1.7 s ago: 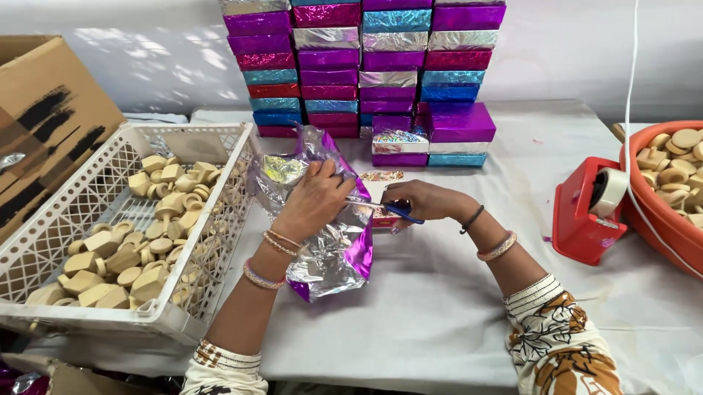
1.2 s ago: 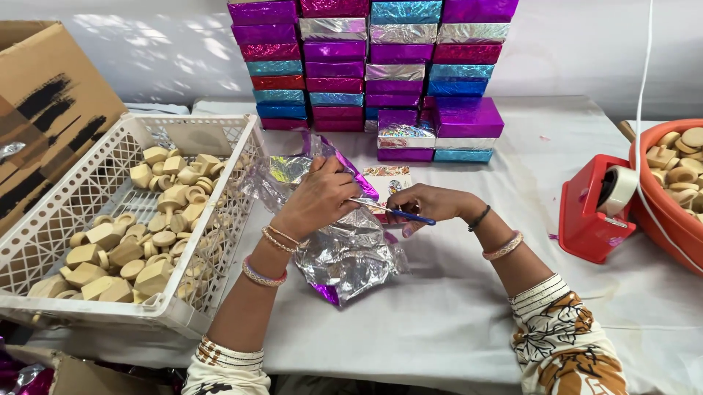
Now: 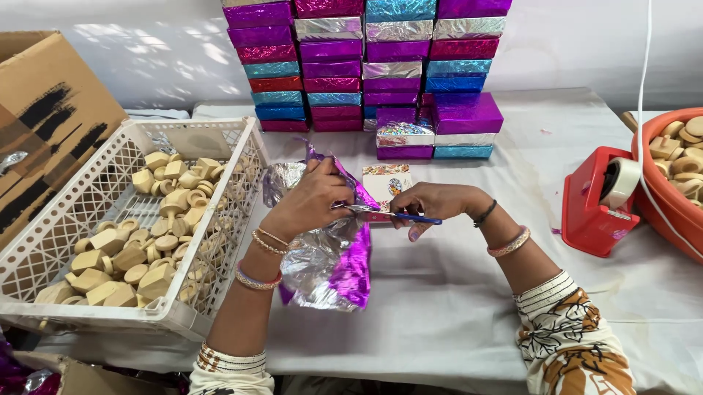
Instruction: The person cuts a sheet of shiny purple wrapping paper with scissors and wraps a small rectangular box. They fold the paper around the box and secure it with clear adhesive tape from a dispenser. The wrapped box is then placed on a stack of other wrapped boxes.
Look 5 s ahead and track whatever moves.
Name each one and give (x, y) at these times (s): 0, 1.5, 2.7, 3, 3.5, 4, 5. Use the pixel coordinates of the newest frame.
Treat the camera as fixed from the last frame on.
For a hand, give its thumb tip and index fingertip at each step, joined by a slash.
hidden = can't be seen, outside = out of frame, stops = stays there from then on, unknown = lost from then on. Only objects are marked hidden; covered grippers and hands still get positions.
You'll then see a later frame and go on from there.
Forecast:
purple and silver foil wrapping sheet: (321, 208) (325, 190) (329, 181) (334, 177) (338, 168) (349, 168) (352, 170)
purple and silver foil offcut: hidden (302, 237) (305, 240) (308, 243) (293, 242) (293, 249) (299, 251)
left hand: (350, 218)/(345, 204) (355, 215)/(355, 201) (356, 209)/(350, 197) (357, 210)/(349, 197) (349, 213)/(357, 189) (352, 217)/(359, 180) (357, 221)/(358, 187)

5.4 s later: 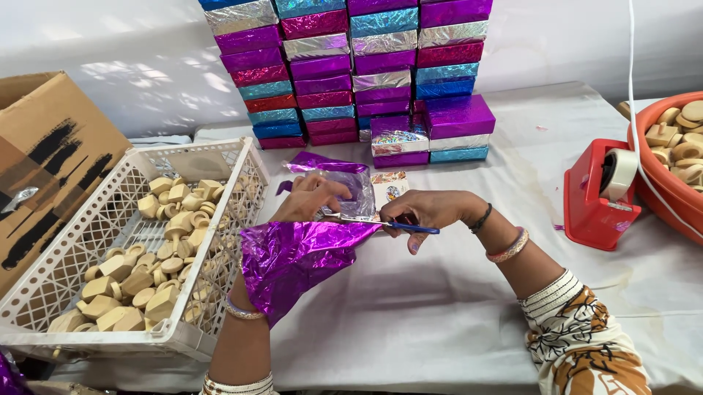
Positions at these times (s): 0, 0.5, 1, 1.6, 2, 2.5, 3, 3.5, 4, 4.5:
blue-handled scissors: (387, 224) (387, 222) (389, 220) (386, 221) (386, 219) (383, 220) (384, 220) (388, 216) (390, 217) (463, 176)
purple and silver foil wrapping sheet: (335, 181) (332, 175) (336, 177) (337, 178) (330, 171) (317, 152) (287, 142) (288, 143) (282, 165) (296, 176)
purple and silver foil offcut: (294, 259) (297, 257) (292, 257) (298, 258) (299, 252) (304, 249) (306, 250) (309, 247) (327, 255) (331, 246)
left hand: (352, 228)/(348, 195) (356, 228)/(355, 195) (355, 228)/(347, 190) (360, 233)/(354, 190) (363, 234)/(357, 185) (362, 227)/(352, 171) (366, 229)/(358, 164) (365, 230)/(333, 150) (370, 226)/(341, 153) (373, 212)/(368, 189)
right hand: (410, 259)/(399, 233) (406, 259)/(398, 233) (408, 256)/(403, 227) (403, 255)/(401, 229) (402, 254)/(401, 226) (400, 256)/(393, 230) (400, 255)/(398, 229) (404, 254)/(400, 227) (403, 253)/(401, 229) (450, 192)/(464, 168)

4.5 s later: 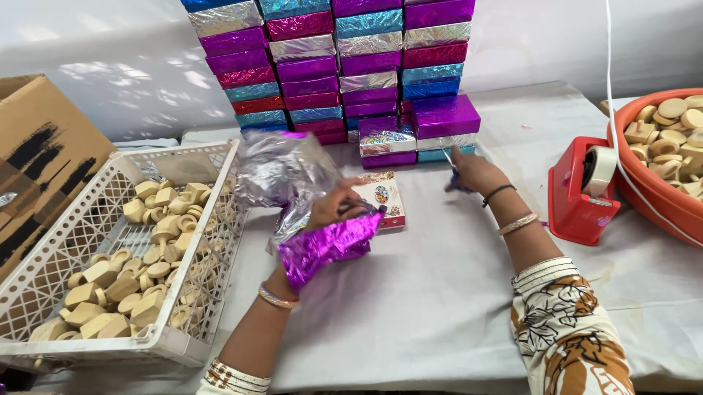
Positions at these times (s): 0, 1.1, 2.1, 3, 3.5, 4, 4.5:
blue-handled scissors: (454, 173) (463, 192) stops
purple and silver foil wrapping sheet: (288, 173) (345, 188) (389, 208) (391, 251) stops
purple and silver foil offcut: (324, 244) (359, 304) (323, 218) (377, 160) (381, 174) (378, 178) (357, 177)
left hand: (365, 210)/(360, 187) (408, 267)/(422, 255) (373, 140)/(383, 132) (381, 202)/(371, 188) (375, 238)/(387, 237) (343, 172)/(328, 150) (317, 158)/(317, 150)
right hand: (441, 190)/(454, 166) (401, 176)/(395, 159) (454, 192)/(437, 164) (410, 158)/(413, 157) (421, 153)/(415, 155) (407, 150)/(411, 163) (398, 174)/(401, 164)

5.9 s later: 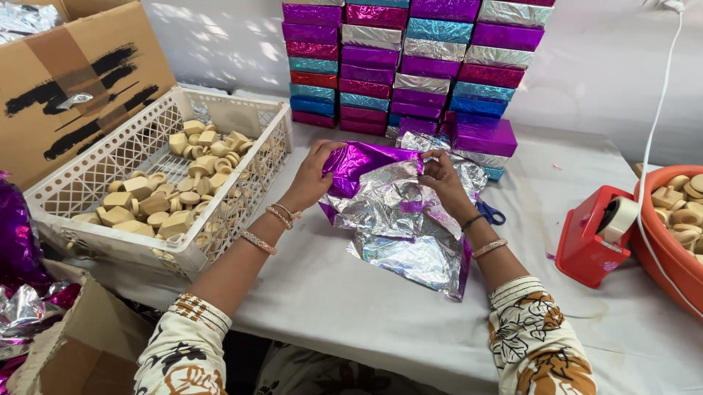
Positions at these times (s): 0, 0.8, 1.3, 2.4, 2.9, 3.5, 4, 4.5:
purple and silver foil wrapping sheet: (415, 236) (412, 215) (406, 218) (415, 228) (413, 224) (406, 218) (421, 210) (416, 207)
purple and silver foil offcut: (373, 187) (158, 227) (158, 382) outside hidden hidden hidden hidden
left hand: (329, 174)/(344, 147) (87, 247)/(100, 231) outside outside outside (269, 348)/(271, 321) (398, 189)/(409, 179) (367, 177)/(378, 178)
right hand: (418, 179)/(422, 158) (431, 159)/(420, 162) (444, 159)/(433, 165) (452, 167)/(443, 173) (445, 165)/(437, 168) (445, 187)/(460, 167) (474, 196)/(473, 178) (470, 195)/(471, 188)

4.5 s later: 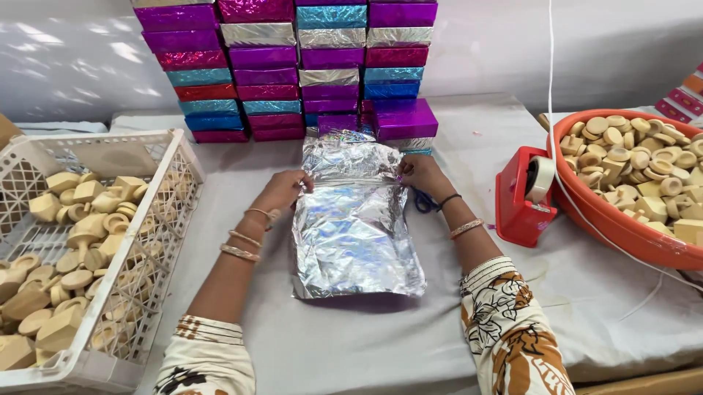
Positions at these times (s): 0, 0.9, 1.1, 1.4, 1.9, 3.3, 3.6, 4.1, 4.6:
purple and silver foil wrapping sheet: (354, 217) (361, 235) (354, 236) (350, 240) (334, 244) (343, 237) (343, 237) (340, 234) (343, 229)
left hand: (295, 186)/(308, 185) (316, 175)/(319, 165) (378, 221)/(376, 197) (371, 225)/(355, 191) (364, 224)/(358, 198) (357, 215)/(347, 179) (358, 210)/(341, 178) (355, 210)/(343, 179) (353, 206)/(336, 175)
right hand: (402, 181)/(401, 174) (394, 181)/(393, 176) (393, 175)/(392, 169) (369, 197)/(376, 179) (364, 190)/(364, 183) (377, 209)/(372, 182) (396, 191)/(391, 177) (393, 169)/(397, 173) (404, 186)/(397, 180)

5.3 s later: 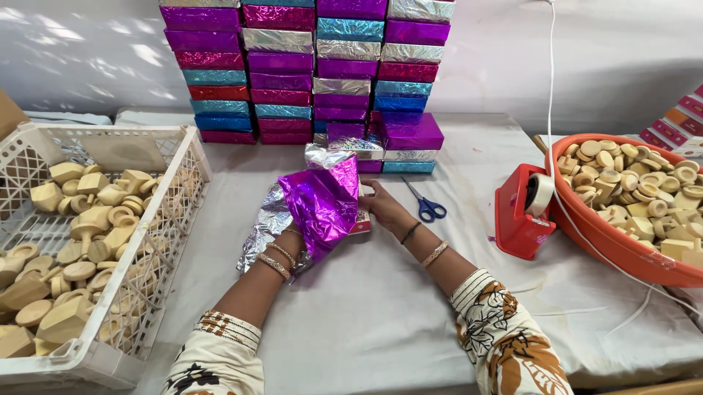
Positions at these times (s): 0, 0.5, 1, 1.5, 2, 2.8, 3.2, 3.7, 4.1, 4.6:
purple and silver foil wrapping sheet: (308, 211) (330, 211) (335, 237) (316, 227) (319, 238) (326, 244) (334, 233) (338, 235) (343, 232) (352, 227)
small pink and white printed box: (360, 214) (410, 190) (399, 139) (341, 188) (339, 200) (329, 229) (343, 216) (351, 221) (357, 219) (365, 216)
left hand: (347, 212)/(341, 184) (349, 207)/(344, 192) (384, 248)/(371, 212) (349, 210)/(341, 197) (380, 250)/(380, 252) (317, 258)/(335, 207) (348, 240)/(353, 194) (342, 247)/(352, 196) (345, 247)/(359, 198) (353, 200)/(353, 181)
right hand: (356, 198)/(359, 181) (411, 169)/(407, 148) (412, 146)/(428, 104) (350, 205)/(355, 175) (349, 212)/(355, 184) (386, 209)/(389, 177) (401, 166)/(404, 155) (404, 220)/(396, 210) (423, 189)/(427, 204) (401, 175)/(403, 170)

